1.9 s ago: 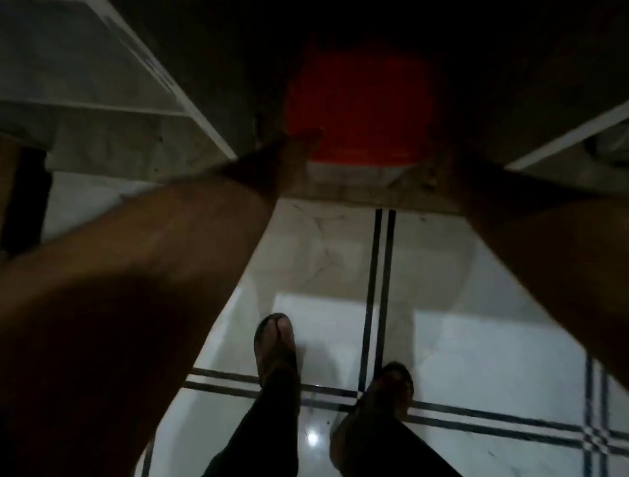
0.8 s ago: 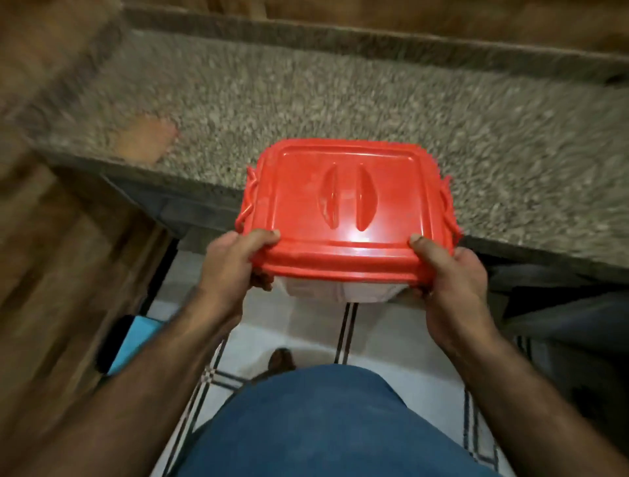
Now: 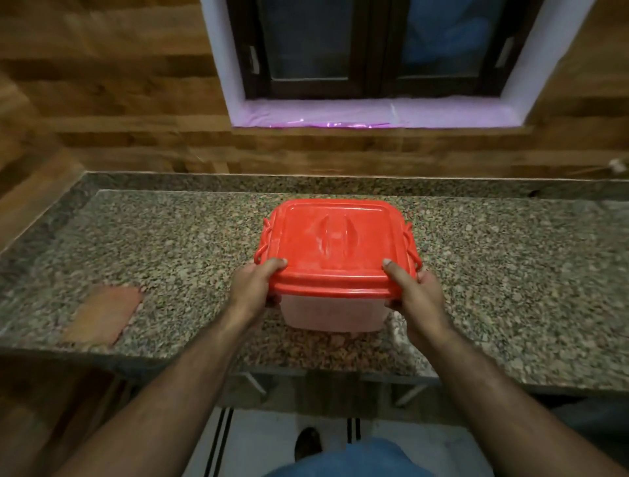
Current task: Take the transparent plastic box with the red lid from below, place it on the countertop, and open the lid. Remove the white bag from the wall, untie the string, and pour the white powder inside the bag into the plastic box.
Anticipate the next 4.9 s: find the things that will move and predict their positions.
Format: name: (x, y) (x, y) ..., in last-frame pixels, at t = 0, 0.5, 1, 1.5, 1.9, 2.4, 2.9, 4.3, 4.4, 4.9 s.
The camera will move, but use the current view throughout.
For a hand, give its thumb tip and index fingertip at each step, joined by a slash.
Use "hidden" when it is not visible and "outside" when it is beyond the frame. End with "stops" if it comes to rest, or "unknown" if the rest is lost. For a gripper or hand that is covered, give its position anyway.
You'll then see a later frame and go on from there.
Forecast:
transparent plastic box: (335, 283) (320, 237) (329, 225) stops
red plastic lid: (337, 244) (338, 244) (341, 254) (336, 249) (333, 241) (370, 149) (434, 172) (395, 270) stops
left hand: (284, 260)/(279, 272) (271, 220)/(268, 245) (262, 226)/(268, 256) (254, 227)/(267, 228) (276, 223)/(276, 220) (241, 182)/(239, 175) (382, 276)/(353, 283) (228, 147)/(223, 161) (152, 100)/(153, 117) outside
right hand: (384, 262)/(390, 269) (402, 221)/(408, 245) (407, 254)/(396, 266) (383, 225)/(396, 238) (362, 231)/(402, 224) (421, 145)/(442, 120) (438, 204)/(452, 193) (264, 119)/(277, 130) (192, 90)/(210, 96) outside

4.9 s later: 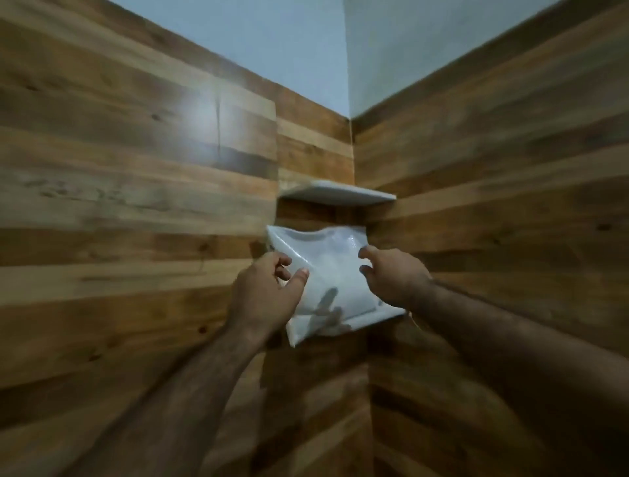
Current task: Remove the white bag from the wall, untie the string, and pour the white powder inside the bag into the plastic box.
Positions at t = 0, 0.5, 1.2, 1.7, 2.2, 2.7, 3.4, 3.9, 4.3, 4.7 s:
white plastic bag: (327, 280) (324, 288) (371, 298) outside hidden hidden hidden hidden hidden hidden
left hand: (305, 269)/(292, 262) (283, 228)/(273, 243) (319, 223)/(300, 251) outside unknown
right hand: (361, 265)/(360, 253) (335, 235)/(332, 232) (404, 216)/(394, 224) outside unknown

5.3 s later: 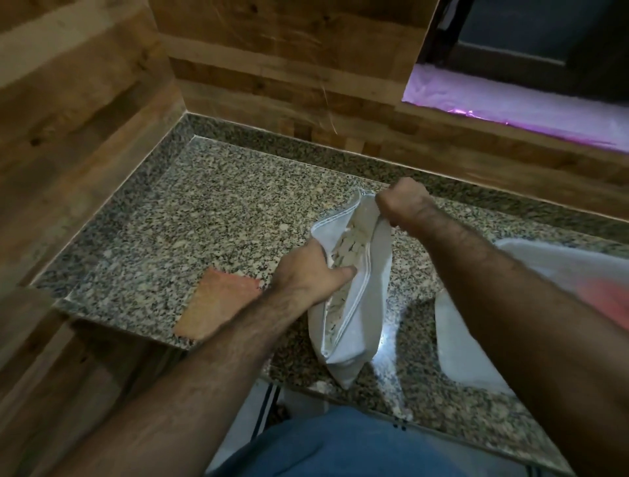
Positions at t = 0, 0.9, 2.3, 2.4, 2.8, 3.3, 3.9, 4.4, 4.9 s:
white plastic bag: (350, 290) (353, 293) (453, 164) (482, 165) (572, 218) outside outside outside outside
left hand: (354, 266)/(324, 261) (355, 278)/(358, 267) (363, 85)/(384, 127) (359, 55)/(390, 88) (405, 110)/(398, 113) (506, 59)/(532, 52) outside outside outside
right hand: (383, 198)/(386, 212) (366, 231)/(380, 235) outside/(490, 57) outside/(557, 46) outside outside outside outside outside

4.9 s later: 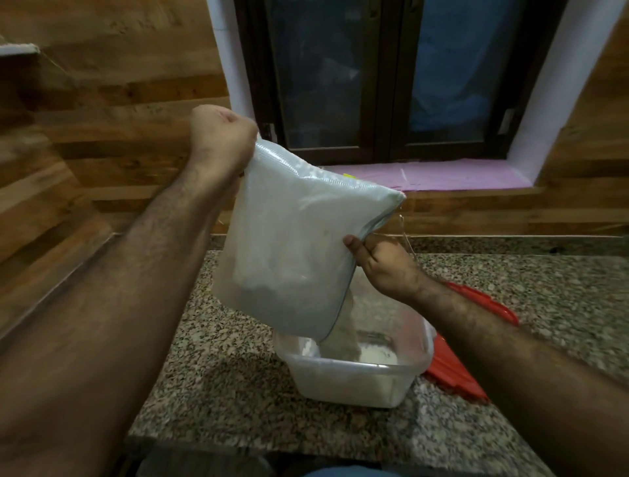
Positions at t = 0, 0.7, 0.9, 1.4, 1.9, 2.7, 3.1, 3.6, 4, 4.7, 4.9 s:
white plastic bag: (293, 244) (317, 254) (321, 259) (311, 257) (311, 267) (327, 267) (329, 264) (331, 258) (345, 272) (343, 277) (347, 282)
left hand: (248, 128)/(257, 131) (310, 130)/(315, 130) (328, 139)/(332, 139) (318, 150)/(305, 145) (249, 232)/(245, 252) (238, 207)/(236, 246) (250, 184)/(238, 224) (249, 166)/(236, 206) (282, 177)/(262, 209) (275, 161)/(273, 204) (268, 168)/(275, 202)
right hand: (347, 235)/(350, 257) (400, 235)/(418, 249) (350, 202)/(370, 190) (347, 187)/(347, 196) (366, 202)/(364, 217) (405, 211)/(395, 221) (433, 204)/(404, 212) (457, 213)/(416, 221) (468, 224)/(439, 234) (338, 255)/(365, 217) (347, 220)/(378, 224)

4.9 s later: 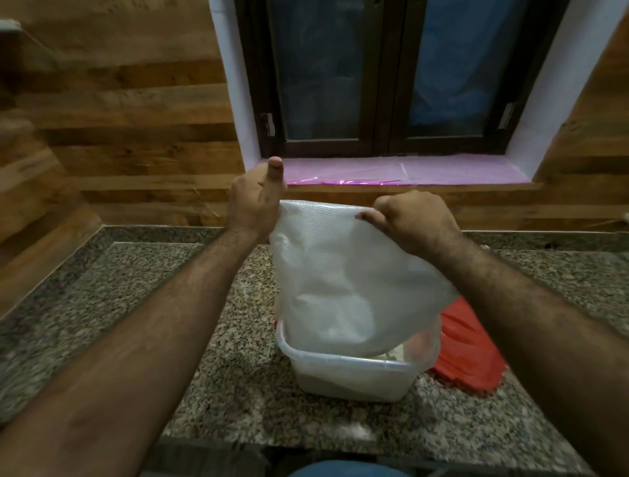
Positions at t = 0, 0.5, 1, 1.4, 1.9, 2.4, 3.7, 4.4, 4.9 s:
white plastic bag: (354, 277) (354, 264) (360, 260) (357, 257) (368, 256) (372, 265) (368, 275) (370, 275) (355, 274)
left hand: (276, 159)/(280, 194) (293, 185)/(275, 210) (286, 193)/(292, 191) (270, 191)/(274, 207) (291, 176)/(291, 193) (359, 215)/(336, 159) (365, 225)/(326, 174) (373, 222)/(334, 163) (356, 227)/(307, 219)
right hand: (355, 214)/(385, 218) (369, 184)/(391, 198) (347, 213)/(392, 196) (342, 219)/(381, 206) (359, 196)/(402, 209) (364, 192)/(397, 209) (355, 200)/(384, 214) (355, 197)/(386, 211) (366, 184)/(396, 199)

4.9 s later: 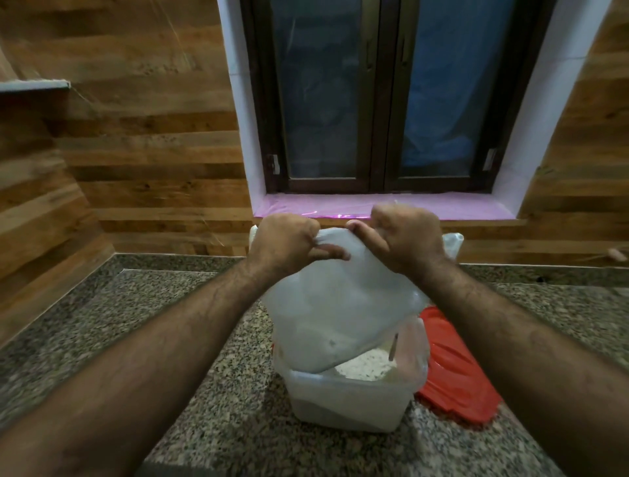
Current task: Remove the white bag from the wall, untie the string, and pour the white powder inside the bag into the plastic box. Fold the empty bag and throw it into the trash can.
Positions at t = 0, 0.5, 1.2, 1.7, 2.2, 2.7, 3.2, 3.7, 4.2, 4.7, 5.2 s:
white plastic bag: (344, 295) (345, 272) (339, 279) (323, 252) (267, 240) (216, 284) (213, 362) stops
left hand: (346, 254)/(303, 246) (303, 217)/(277, 245) (338, 232)/(315, 219) (281, 195)/(270, 222) (198, 216)/(215, 235) (164, 271)/(193, 281) (190, 334)/(183, 340) (196, 374)/(199, 347) (196, 371)/(200, 350) (280, 323)/(290, 314) (350, 364)/(330, 364)
right hand: (352, 216)/(380, 230) (426, 239)/(395, 239) (436, 240)/(416, 272) (403, 227)/(408, 240) (312, 235)/(299, 240) (210, 272)/(214, 266) (231, 363)/(238, 361) (187, 394)/(211, 361) (209, 385)/(226, 359) (317, 320)/(318, 314) (444, 341)/(438, 334)

